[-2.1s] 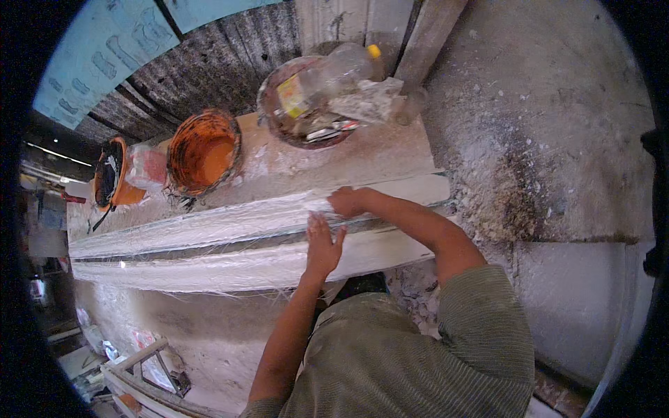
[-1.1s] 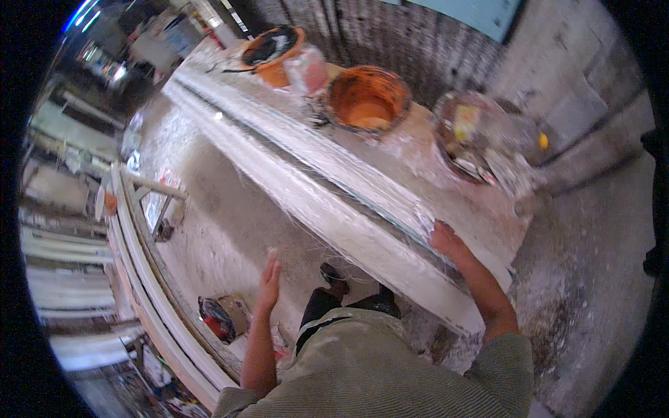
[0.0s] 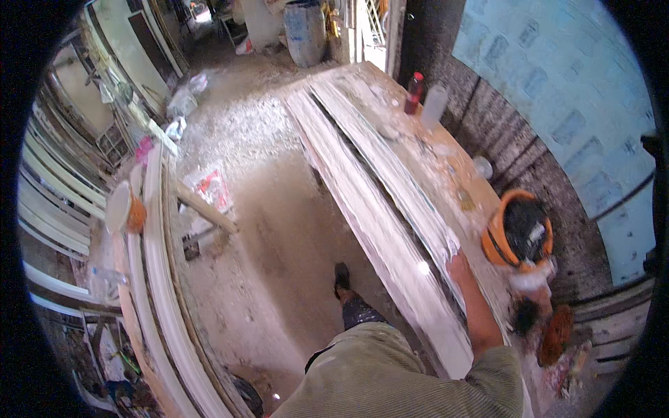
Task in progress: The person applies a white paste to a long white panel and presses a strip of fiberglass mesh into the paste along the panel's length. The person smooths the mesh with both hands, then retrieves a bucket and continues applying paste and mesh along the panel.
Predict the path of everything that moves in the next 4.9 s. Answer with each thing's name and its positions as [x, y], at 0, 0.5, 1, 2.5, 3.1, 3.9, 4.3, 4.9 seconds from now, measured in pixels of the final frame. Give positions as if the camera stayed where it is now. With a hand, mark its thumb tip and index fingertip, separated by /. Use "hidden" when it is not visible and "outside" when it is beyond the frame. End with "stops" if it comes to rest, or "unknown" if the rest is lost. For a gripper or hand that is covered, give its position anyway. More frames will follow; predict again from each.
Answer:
white plaster-covered glove: [451, 246] [378, 152] [330, 100] [441, 157] [402, 128] [334, 104] [316, 103] [314, 107]
left hand: [277, 366]/[282, 366] [239, 299]/[247, 302] [201, 192]/[208, 192] [247, 101]/[250, 106] [334, 83]/[338, 85] [298, 76]/[297, 77] [298, 78]/[297, 79] [297, 92]/[297, 93]
right hand: [444, 262]/[453, 264] [375, 167]/[382, 169] [328, 104]/[332, 108] [430, 156]/[435, 161] [397, 121]/[400, 124] [332, 100]/[336, 108] [310, 102]/[316, 107] [303, 110]/[310, 111]

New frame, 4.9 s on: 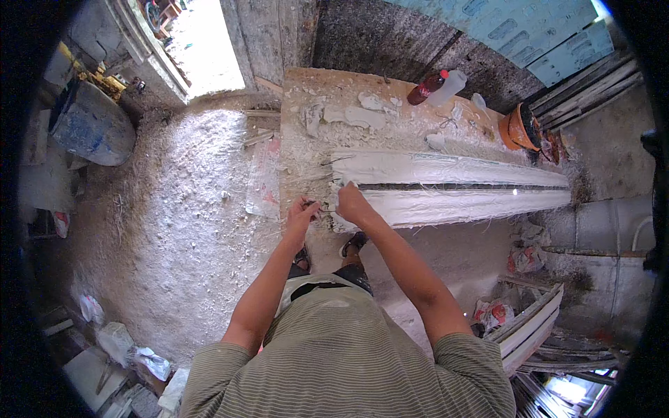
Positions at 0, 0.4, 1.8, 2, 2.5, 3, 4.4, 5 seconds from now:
white plaster-covered glove: [342, 190] [337, 195] [361, 223] [354, 218] [337, 192] [340, 193] [421, 204] [453, 204]
left hand: [318, 203]/[314, 203] [322, 216]/[315, 216] [311, 222]/[305, 224] [310, 230]/[305, 231] [326, 246]/[322, 244] [327, 242]/[322, 241] [311, 215]/[307, 202] [380, 224]/[388, 203]
right hand: [339, 208]/[343, 199] [333, 221]/[333, 211] [348, 235]/[358, 234] [339, 233]/[349, 230] [336, 222]/[335, 212] [341, 201]/[343, 196] [404, 204]/[405, 209] [438, 204]/[439, 207]

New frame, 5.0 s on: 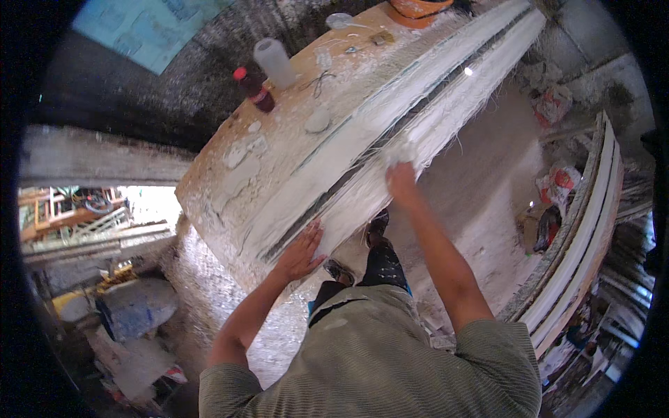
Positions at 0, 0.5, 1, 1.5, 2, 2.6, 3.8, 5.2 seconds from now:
white plaster-covered glove: [399, 157] [448, 123] [348, 204] [317, 256] [311, 281] [387, 188] [412, 174] [506, 71]
left hand: [326, 255]/[321, 228] [406, 192]/[402, 165] [308, 284]/[307, 259] [288, 289]/[286, 269] [297, 267]/[298, 249] [295, 281]/[299, 263] [389, 200]/[387, 185] [484, 92]/[482, 80]
right hand: [380, 174]/[387, 172] [426, 128]/[434, 134] [332, 218]/[348, 215] [305, 276]/[315, 269] [299, 300]/[307, 297] [372, 201]/[377, 200] [394, 186]/[400, 190] [495, 74]/[496, 78]

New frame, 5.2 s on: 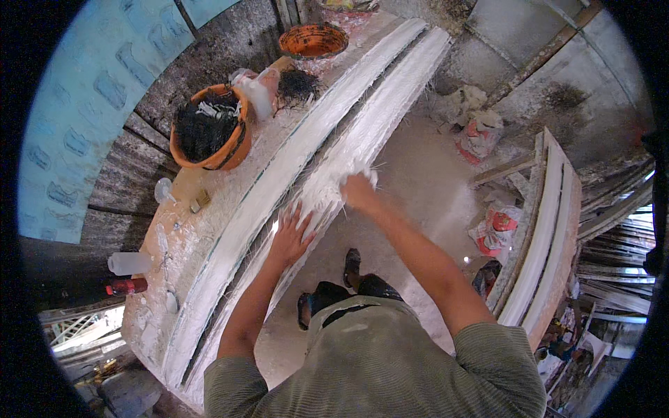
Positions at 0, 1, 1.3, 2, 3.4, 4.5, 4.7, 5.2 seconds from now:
white plaster-covered glove: [359, 176] [327, 212] [277, 287] [234, 322] [386, 114] [396, 88] [415, 72] [412, 71]
left hand: [315, 234]/[314, 213] [305, 264]/[301, 243] [256, 340]/[251, 322] [221, 374]/[212, 359] [353, 185]/[346, 165] [371, 144]/[363, 126] [390, 116]/[383, 101] [408, 109]/[400, 97]
right hand: [338, 191]/[345, 191] [317, 232]/[326, 224] [272, 314]/[280, 302] [228, 340]/[241, 332] [373, 126]/[380, 128] [387, 97]/[392, 100] [406, 78]/[409, 83] [409, 77]/[409, 75]

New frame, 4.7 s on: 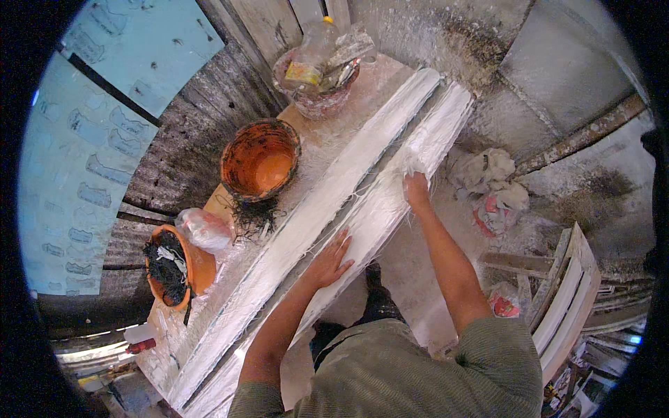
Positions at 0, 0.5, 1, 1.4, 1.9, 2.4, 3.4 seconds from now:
white plaster-covered glove: [412, 167] [413, 156] [358, 234] [288, 331] [332, 288] [333, 292] [367, 243]
left hand: [351, 262]/[348, 237] [380, 247]/[376, 224] [304, 333]/[304, 313] [265, 373]/[263, 359] [275, 363]/[276, 348] [306, 333]/[307, 314] [347, 277]/[347, 260]
right hand: [397, 180]/[401, 182] [407, 166]/[408, 162] [346, 250]/[358, 245] [276, 351]/[289, 342] [313, 295]/[326, 291] [319, 310]/[326, 304] [346, 261]/[359, 249]

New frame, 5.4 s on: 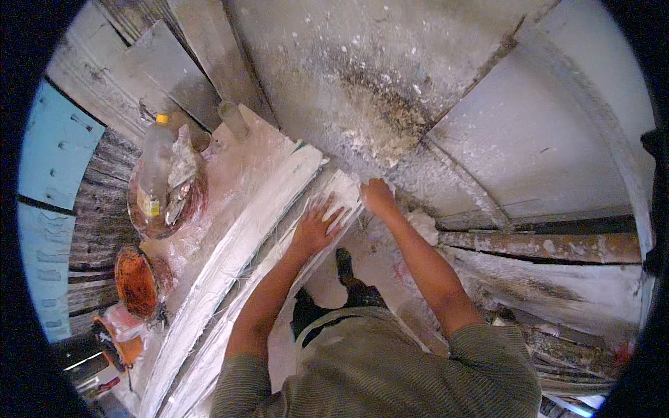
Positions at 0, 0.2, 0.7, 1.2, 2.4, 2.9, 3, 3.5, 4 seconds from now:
white plaster-covered glove: [365, 186] [341, 233] [373, 192] [373, 199] [323, 254] [339, 200] [329, 214] [253, 320] [208, 387]
small wad of plaster-soaked fiber: hidden hidden hidden hidden [254, 284] [241, 323] [242, 336] [223, 383] [202, 413]
left hand: [339, 230]/[340, 212] [322, 256]/[322, 240] [357, 191]/[354, 160] [370, 167]/[356, 148] [261, 283]/[258, 277] [247, 319]/[242, 314] [246, 331]/[240, 327] [226, 381]/[219, 377] [203, 410]/[198, 409]
right hand: [360, 190]/[365, 187] [325, 252]/[334, 244] [368, 169]/[355, 171] [361, 187]/[362, 182] [304, 275]/[315, 265] [327, 215]/[339, 210] [318, 227]/[330, 222] [259, 338]/[263, 324] [215, 396]/[210, 383]

